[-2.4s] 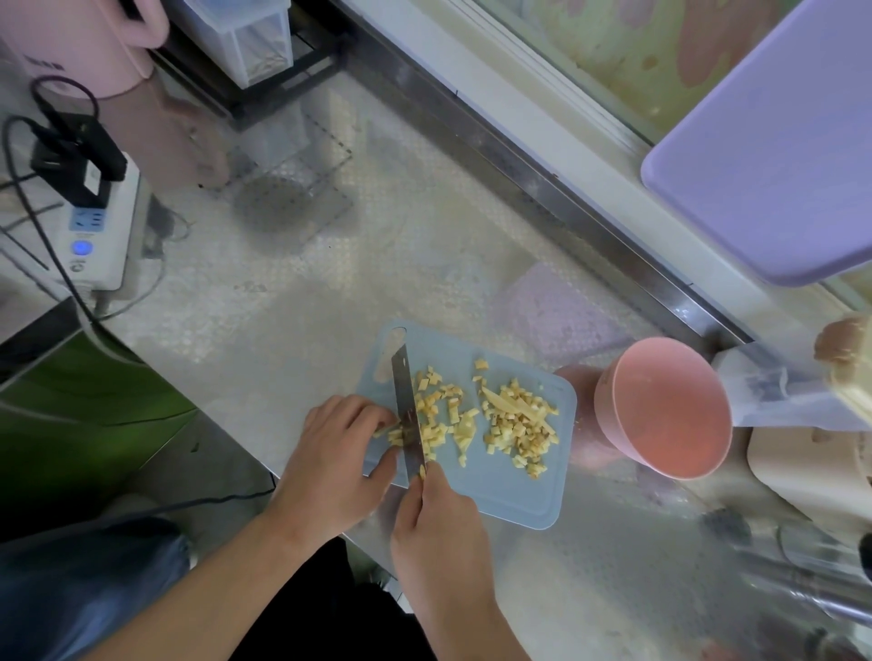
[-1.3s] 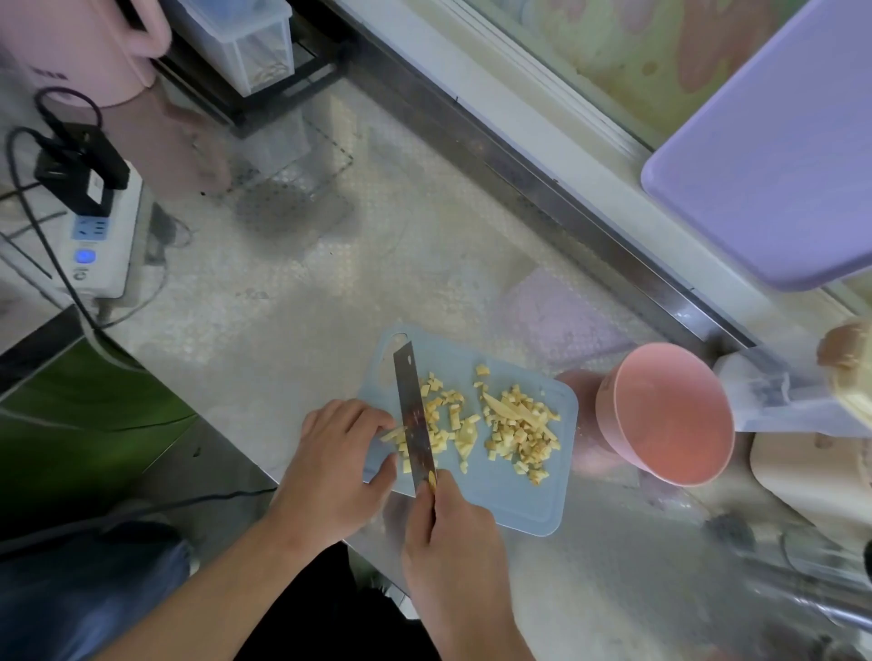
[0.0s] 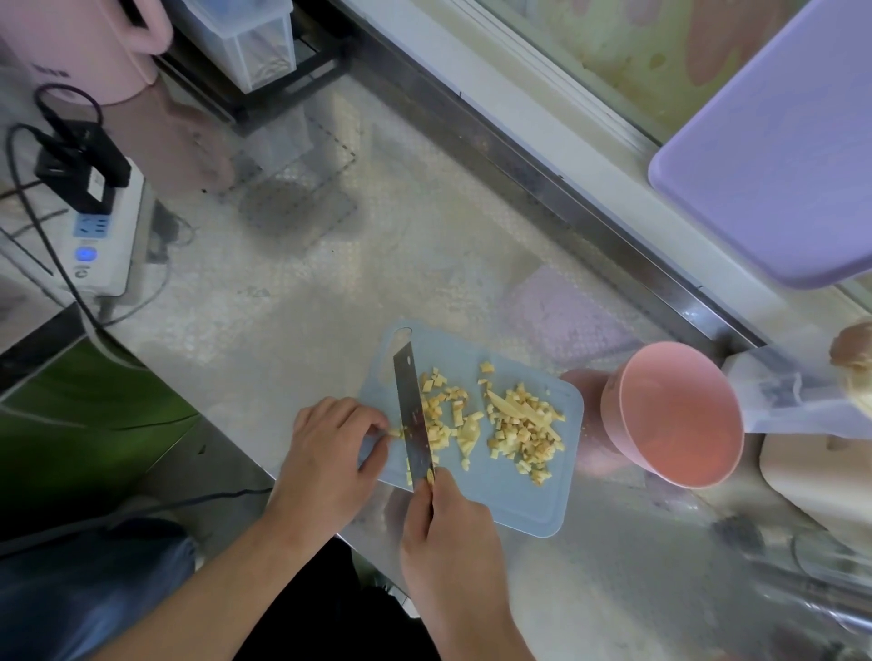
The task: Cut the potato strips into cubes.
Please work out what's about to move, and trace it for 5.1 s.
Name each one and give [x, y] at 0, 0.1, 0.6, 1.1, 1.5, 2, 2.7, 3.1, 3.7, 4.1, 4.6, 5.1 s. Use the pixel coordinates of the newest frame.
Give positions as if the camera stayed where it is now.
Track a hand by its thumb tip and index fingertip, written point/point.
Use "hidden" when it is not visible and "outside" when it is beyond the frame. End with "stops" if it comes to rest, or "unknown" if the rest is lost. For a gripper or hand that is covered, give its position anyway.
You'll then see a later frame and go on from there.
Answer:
kitchen knife with black handle: [416, 433] [409, 434] [413, 434] [446, 469] [436, 470] [444, 473] [553, 468] [550, 466] [529, 470] [513, 468] [508, 459] [498, 469]
pile of diced potato: [448, 416] [448, 416] [448, 416] [448, 416] [456, 429] [461, 429] [447, 406] [451, 404] [447, 402] [444, 399] stops
left hand: [385, 443]/[381, 436] [386, 443]/[379, 438] [388, 439]/[385, 438] [414, 412]/[418, 422] [435, 414]/[435, 420] [452, 400]/[443, 413] [486, 439]/[467, 417] [468, 443]/[477, 436] [467, 449]/[470, 440] [471, 449]/[467, 441] [469, 452]/[467, 439] [464, 452]/[460, 445]
right hand: [420, 481]/[423, 507] [414, 482]/[417, 505] [418, 479]/[421, 506] [449, 500]/[464, 512] [458, 508]/[477, 523] [461, 513]/[483, 534] [579, 498]/[576, 541] [578, 497]/[576, 543] [554, 504]/[561, 551] [528, 514]/[534, 559] [520, 507]/[516, 541] [506, 514]/[503, 546]

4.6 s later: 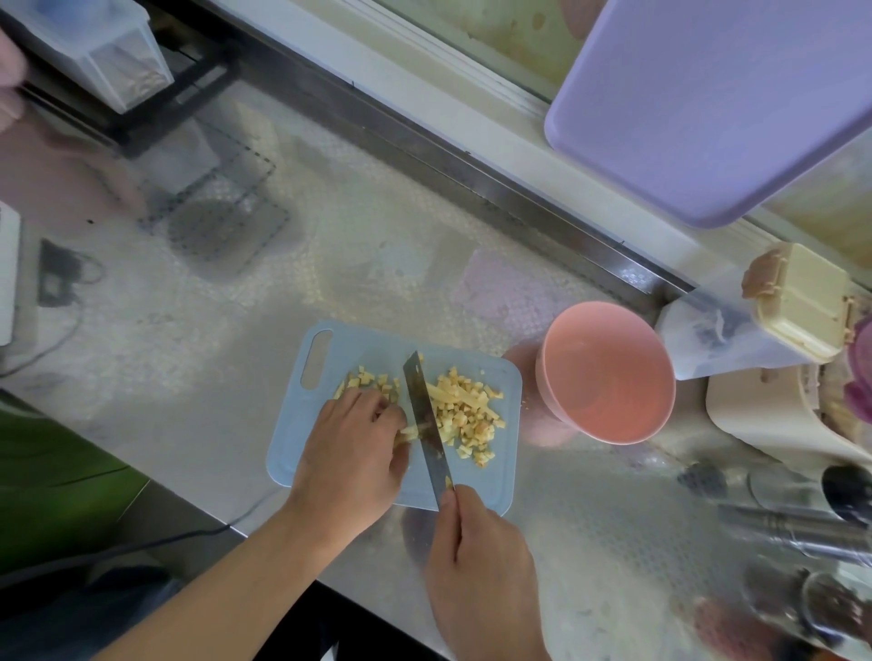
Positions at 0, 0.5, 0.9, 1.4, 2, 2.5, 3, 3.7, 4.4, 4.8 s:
kitchen knife with black handle: [432, 447] [425, 459] [449, 449] [471, 453] [524, 449] [523, 446] [491, 440] [346, 449] [374, 440] [374, 441]
bunch of long potato strips: hidden hidden hidden hidden hidden hidden [388, 362] [275, 357] [317, 414] [319, 415]
pile of diced potato: [371, 395] [367, 394] [372, 391] [364, 385] [347, 400] [347, 400] [347, 400] [371, 409] [391, 406] [391, 406]
left hand: [403, 447]/[399, 434] [399, 447]/[392, 441] [397, 428]/[401, 427] [407, 424]/[411, 419] [453, 393]/[459, 391] [460, 367]/[460, 370] [389, 363]/[400, 352] [272, 365]/[285, 357] [293, 418]/[307, 410] [298, 414]/[305, 402]
right hand: [447, 494]/[447, 530] [436, 503]/[437, 536] [464, 489]/[469, 537] [482, 502]/[486, 546] [533, 492]/[534, 542] [530, 492]/[538, 541] [504, 486]/[507, 531] [368, 481]/[377, 528] [394, 476]/[399, 521] [395, 475]/[399, 520]

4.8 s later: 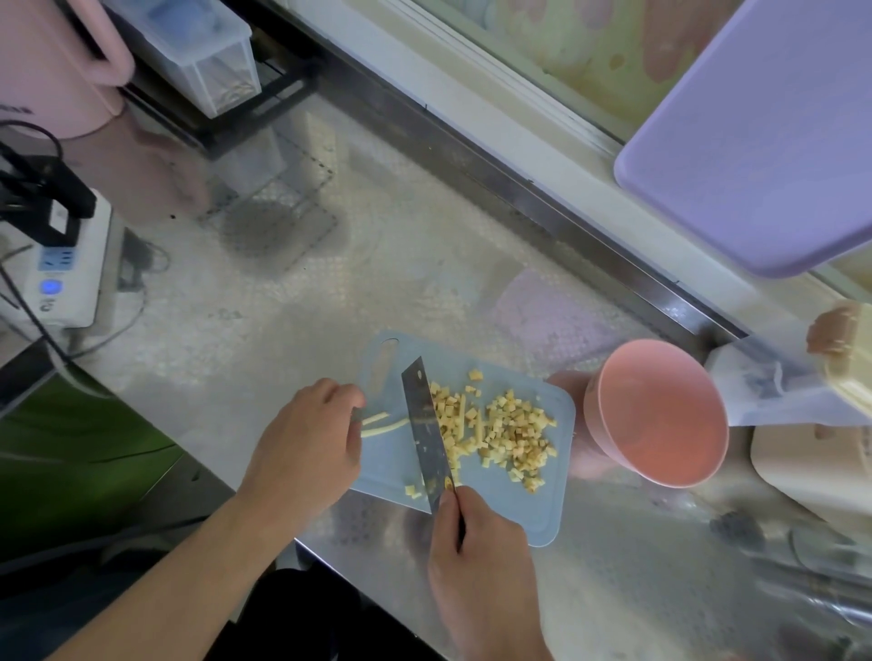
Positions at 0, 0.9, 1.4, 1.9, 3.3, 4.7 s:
kitchen knife with black handle: [432, 457] [539, 447] [535, 448] [532, 447] [542, 450] [529, 463]
left hand: [355, 421]/[362, 410] [473, 399]/[463, 407] [465, 412]/[468, 420] [396, 406]/[398, 403] [450, 475]/[442, 448] [456, 467]/[445, 468]
right hand: [449, 493]/[454, 539] [550, 488]/[563, 541] [546, 491]/[565, 544] [545, 488]/[561, 539] [557, 490]/[567, 540] [543, 505]/[556, 556]

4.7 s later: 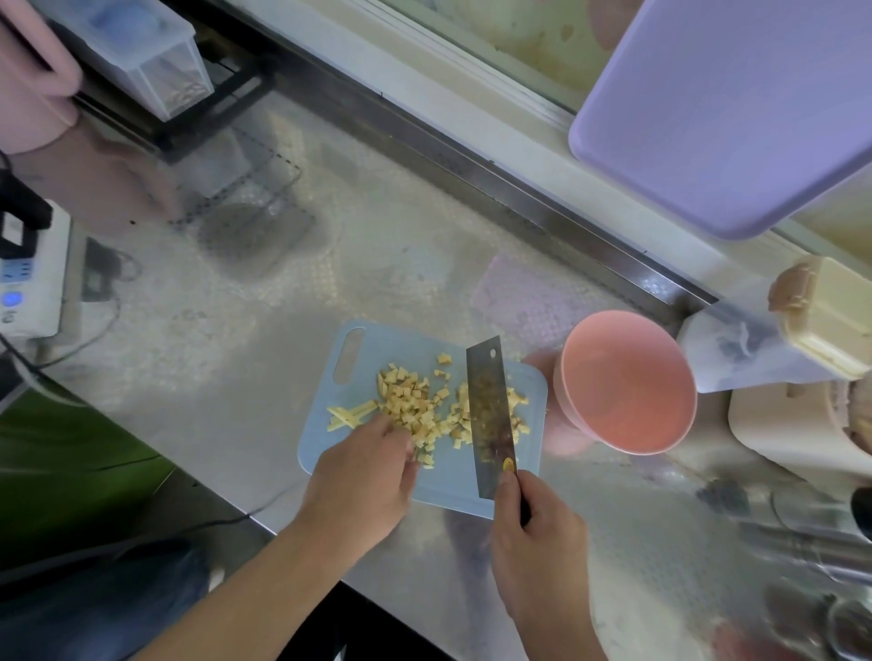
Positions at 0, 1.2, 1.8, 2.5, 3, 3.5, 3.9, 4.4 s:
kitchen knife with black handle: [493, 440] [435, 453] [402, 457] [456, 446] [400, 435] [391, 434] [402, 430] [394, 424]
left hand: [423, 449]/[414, 451] [365, 432]/[371, 403] [334, 417]/[341, 409] [380, 376]/[378, 377] [368, 385]/[364, 376] [360, 382]/[364, 381] stops
right hand: [508, 480]/[521, 528] [453, 489]/[472, 539] [422, 492]/[437, 538] [475, 481]/[490, 535] [416, 471]/[423, 520] [406, 464]/[404, 500] [417, 465]/[421, 511] [405, 453]/[400, 491]

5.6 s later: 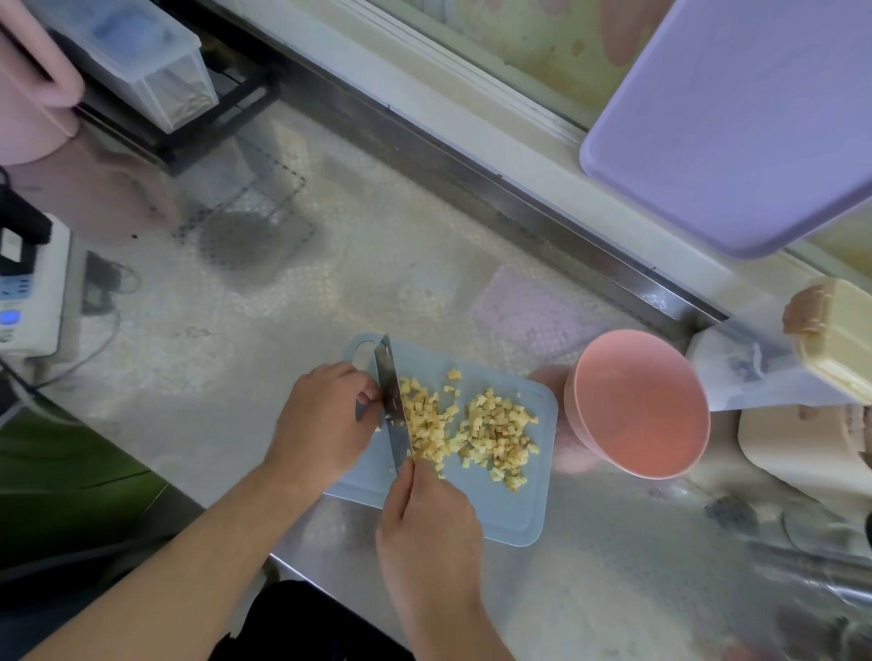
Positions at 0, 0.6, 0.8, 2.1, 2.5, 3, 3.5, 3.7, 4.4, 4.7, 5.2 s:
kitchen knife with black handle: [398, 425] [446, 449] [416, 465] [426, 467] [420, 465] [406, 461] [399, 449] [395, 447] [382, 444] stops
left hand: [373, 404]/[376, 405] [382, 383]/[395, 379] [330, 374]/[351, 372] [333, 441]/[346, 426] [339, 439]/[341, 440] [357, 434]/[361, 415] [357, 442]/[359, 438] [360, 444]/[356, 442] [352, 446]/[356, 440] stops
right hand: [408, 461]/[404, 499] [460, 486]/[462, 536] [428, 505]/[434, 554] [446, 503]/[458, 554] [440, 501]/[451, 553] [418, 503]/[422, 535] [406, 495]/[420, 535] [407, 498]/[421, 539] [398, 491]/[406, 528] stops

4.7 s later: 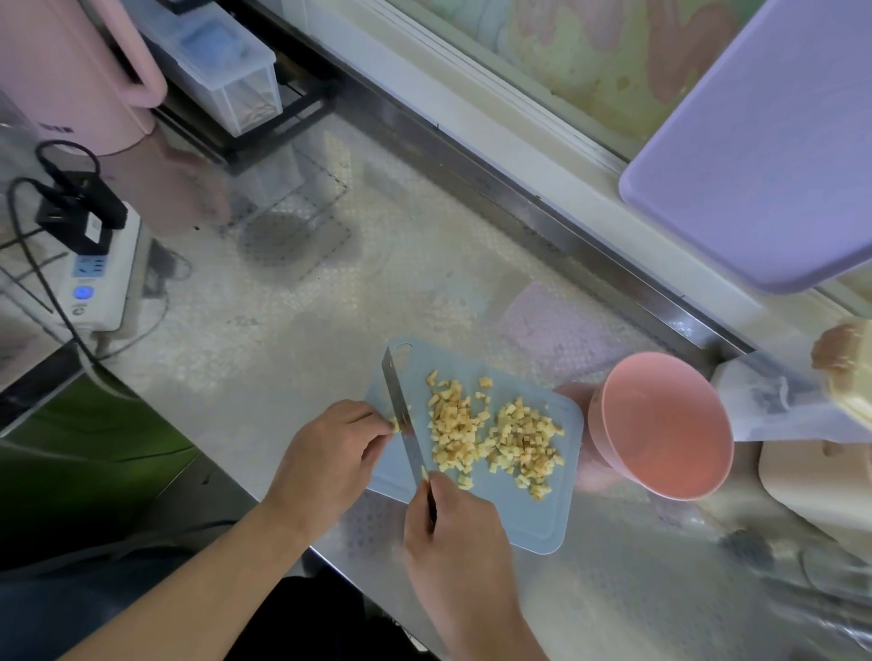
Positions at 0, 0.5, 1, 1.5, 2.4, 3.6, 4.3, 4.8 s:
kitchen knife with black handle: [410, 439] [411, 440] [404, 446] [404, 440] [399, 441] [388, 444] [385, 449] [391, 446]
bunch of long potato strips: [394, 425] [393, 425] [387, 427] [380, 428] [376, 428] stops
left hand: [385, 440]/[390, 436] [381, 440]/[387, 435] [374, 442]/[379, 440] [376, 439]/[375, 432] [374, 439]/[374, 431] [371, 437]/[373, 436] [339, 444]/[359, 431] [367, 444]/[369, 432]
right hand: [424, 491]/[435, 528] [422, 489]/[432, 524] [417, 493]/[427, 528] [415, 491]/[426, 529] [411, 493]/[422, 532] [395, 492]/[400, 527] [396, 497]/[401, 535] [401, 495]/[408, 535]

